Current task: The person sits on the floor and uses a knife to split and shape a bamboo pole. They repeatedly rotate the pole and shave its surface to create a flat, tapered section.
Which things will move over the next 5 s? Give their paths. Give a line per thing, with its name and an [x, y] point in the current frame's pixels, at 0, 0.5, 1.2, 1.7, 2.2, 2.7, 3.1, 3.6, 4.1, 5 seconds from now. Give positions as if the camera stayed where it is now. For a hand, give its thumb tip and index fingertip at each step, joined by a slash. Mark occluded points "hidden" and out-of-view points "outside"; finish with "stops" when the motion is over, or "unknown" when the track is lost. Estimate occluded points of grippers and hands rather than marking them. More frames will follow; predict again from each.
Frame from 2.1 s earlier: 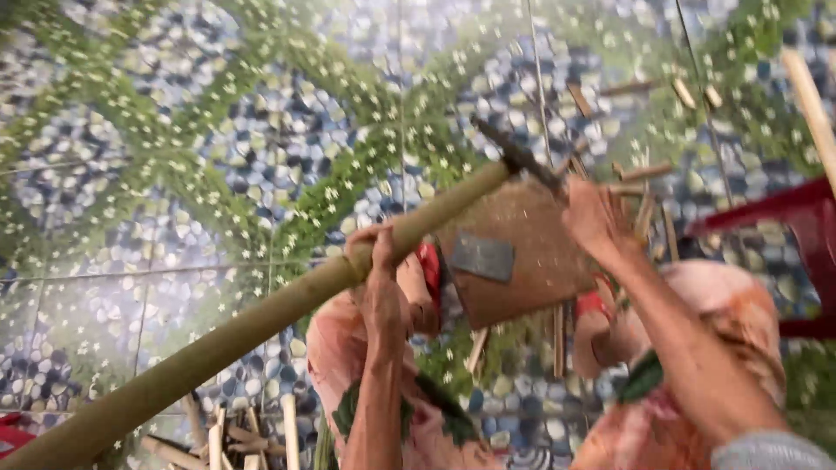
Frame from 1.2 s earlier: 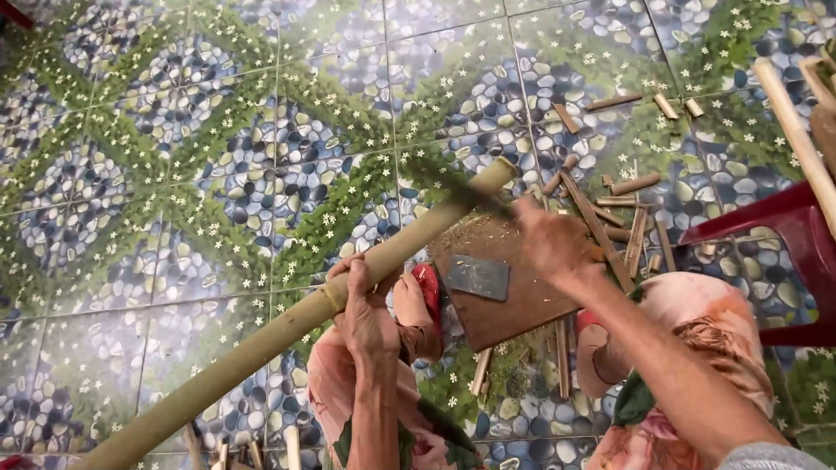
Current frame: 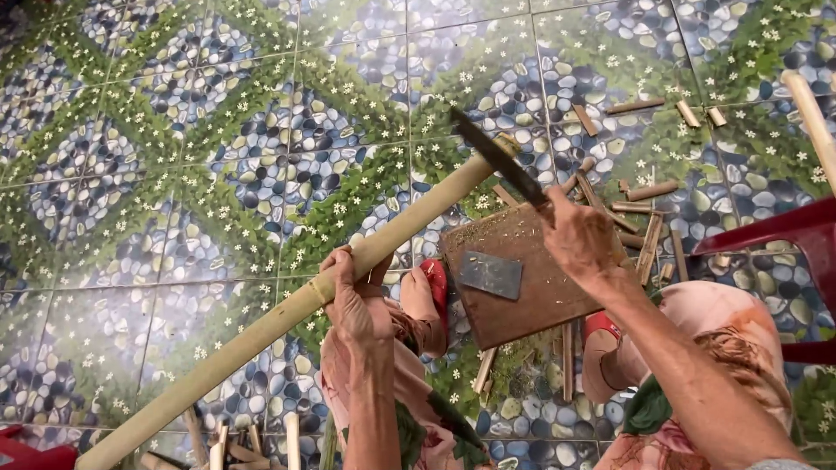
split bamboo pole: [295, 308] [296, 309] [304, 286] [302, 286] [301, 287] [297, 296] [304, 295] [303, 296] [299, 296] [304, 301]
wooden-handled knife: [520, 180] [504, 192] [600, 138] [612, 139] [611, 139] [541, 170] [515, 189] [507, 198] [545, 177] [527, 184]
left hand: [341, 252]/[342, 252] [347, 251]/[347, 252] [368, 247]/[367, 244] [373, 251]/[370, 249] [371, 254]/[368, 252] [364, 247]/[362, 245] [374, 245]/[370, 244] [372, 242]/[372, 243] [363, 246]/[361, 245] [361, 248]/[362, 250]
right hand: [540, 209]/[547, 208] [537, 217]/[536, 213] [572, 155]/[563, 171] [567, 178]/[567, 170] [571, 179]/[568, 173] [546, 201]/[554, 200] [527, 225]/[536, 216] [527, 234]/[533, 222] [549, 205]/[551, 207] [538, 217]/[549, 212]

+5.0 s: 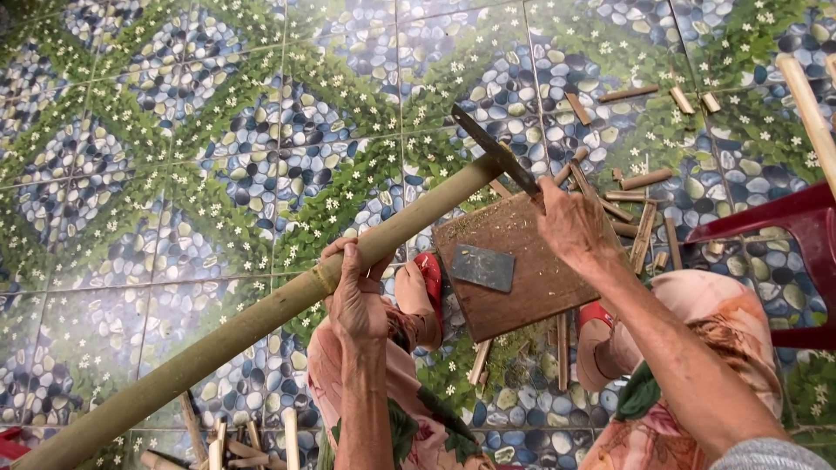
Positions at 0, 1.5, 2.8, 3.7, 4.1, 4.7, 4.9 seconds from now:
split bamboo pole: [293, 298] [291, 294] [294, 296] [281, 291] [331, 262] [343, 244] [354, 242]
wooden-handled knife: [519, 174] [493, 190] [512, 166] [576, 137] [518, 169] [490, 188] [492, 189]
left hand: [350, 243]/[351, 244] [348, 240]/[348, 242] [343, 240]/[344, 244] [382, 240]/[373, 238] [412, 242]/[400, 231] [397, 238]/[392, 230] [376, 237]/[380, 235]
right hand: [529, 207]/[541, 202] [521, 215]/[524, 209] [537, 203]/[541, 197] [555, 175]/[554, 179] [511, 209]/[510, 199] [482, 227]/[482, 223] [485, 229]/[487, 225]

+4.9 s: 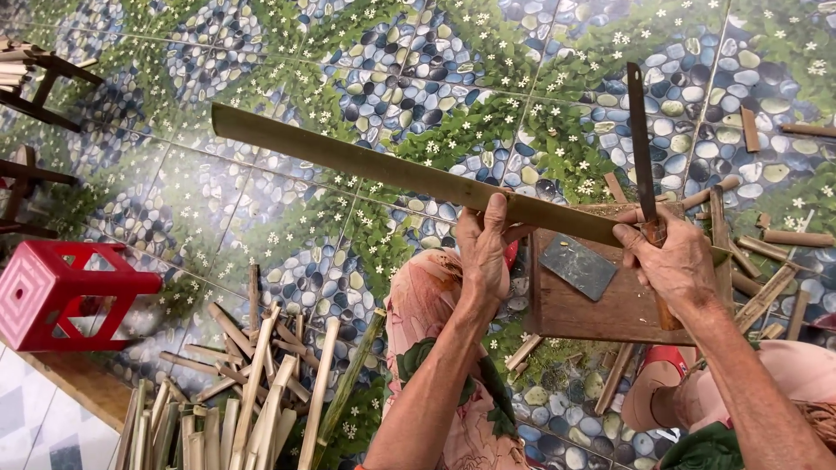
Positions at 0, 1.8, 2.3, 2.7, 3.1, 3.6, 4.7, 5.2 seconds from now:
split bamboo pole: [473, 195] [555, 205] [541, 206] [535, 194] [576, 178] [595, 186] [497, 197] [449, 190]
wooden-handled knife: [645, 189] hidden hidden hidden [777, 147] outside [761, 188] [819, 203]
left hand: [502, 198]/[502, 197] [348, 188]/[339, 174] [327, 195]/[339, 175] [325, 197]/[336, 163] [451, 180]/[445, 166] [494, 191]/[502, 184] [469, 192]/[467, 186] [425, 188]/[426, 183]

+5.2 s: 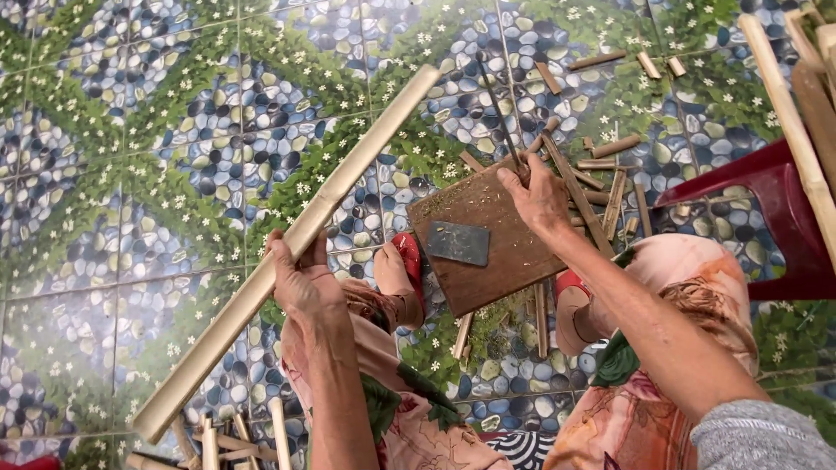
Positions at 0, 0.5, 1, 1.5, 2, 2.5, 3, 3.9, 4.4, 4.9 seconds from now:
split bamboo pole: [300, 235] [322, 210] [339, 206] [331, 220] [333, 216] [306, 226] [287, 234] [283, 230] stops
wooden-handled knife: [511, 148] outside [834, 271] [829, 266] [803, 283] [748, 319] stops
dark gray sandpaper piece: [458, 243] [458, 243] [458, 243] [458, 243] [458, 243] [447, 237] [466, 276] [479, 204] [464, 205] [485, 200]
left hand: [275, 244]/[275, 238] [287, 230]/[289, 223] [296, 228]/[297, 222] [302, 227]/[304, 221] [305, 224]/[307, 216] [279, 219]/[289, 212] [295, 209]/[308, 206] [312, 207]/[322, 208] stops
right hand: [497, 170]/[513, 164] [788, 142]/[794, 137] [801, 323]/[822, 287] [792, 281]/[825, 262] unknown

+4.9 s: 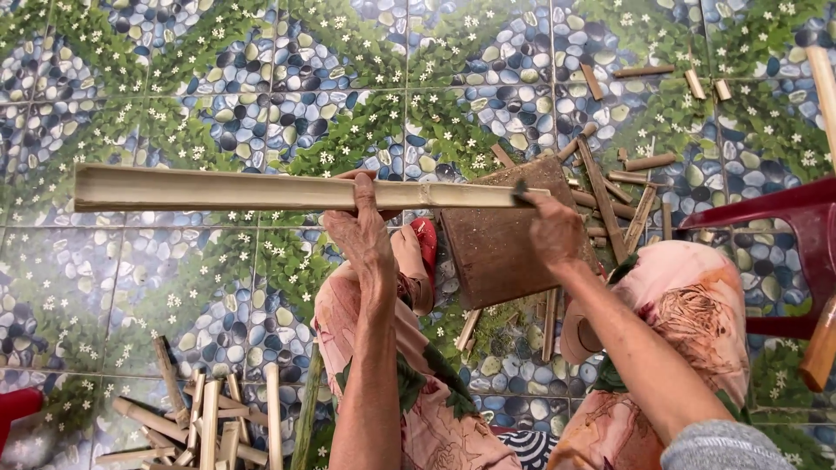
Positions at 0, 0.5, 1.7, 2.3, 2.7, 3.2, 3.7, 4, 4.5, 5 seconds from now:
split bamboo pole: [327, 193] [331, 191] [350, 202] [353, 201] [352, 190] [351, 200] [356, 202] [353, 202] [361, 200] [335, 203]
dark gray sandpaper piece: [524, 193] [527, 187] [513, 186] [534, 184] [544, 184] [518, 177] [487, 168] [447, 175] [515, 178] [456, 199]
left hand: [363, 169]/[373, 171] [366, 172]/[373, 173] [412, 188]/[425, 188] [410, 184]/[422, 185] [424, 194]/[401, 173] [431, 195]/[424, 192] [427, 189]/[417, 169] [426, 191]/[413, 174] [423, 190]/[407, 175] [375, 193]/[370, 188]
right hand: [539, 210]/[517, 197] [536, 211]/[519, 193] [513, 208]/[501, 172] [546, 213]/[549, 185] [555, 215]/[548, 186] [516, 203]/[498, 165] [499, 203]/[483, 169] [475, 209]/[452, 175] [514, 207]/[502, 167] [483, 234]/[459, 196]

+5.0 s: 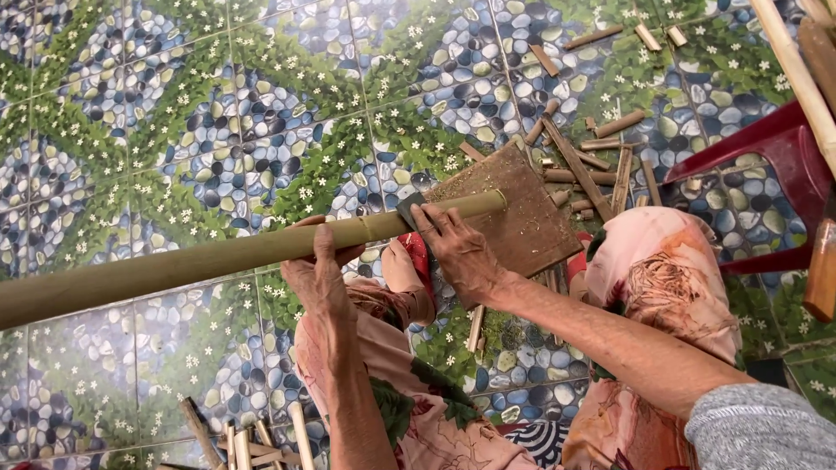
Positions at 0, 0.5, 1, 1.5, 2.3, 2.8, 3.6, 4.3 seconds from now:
split bamboo pole: [287, 244] [288, 241] [276, 236] [320, 219] [315, 225] [324, 226] [333, 226] [338, 225]
dark gray sandpaper piece: [413, 211] [488, 200] [519, 177] [601, 97] [568, 110] [574, 118] stops
left hand: [323, 226]/[320, 222] [320, 223]/[312, 218] [316, 217]/[314, 210] [273, 231]/[276, 216] [270, 237]/[273, 220] [286, 235]/[287, 223] [287, 235]/[292, 222] [287, 235]/[294, 222]
right hand: [448, 239]/[414, 208] [498, 229]/[489, 198] [526, 199]/[520, 182] [611, 115]/[606, 92] [551, 127]/[556, 92] [555, 129]/[575, 113] [563, 133]/[604, 136] [562, 117]/[594, 77]

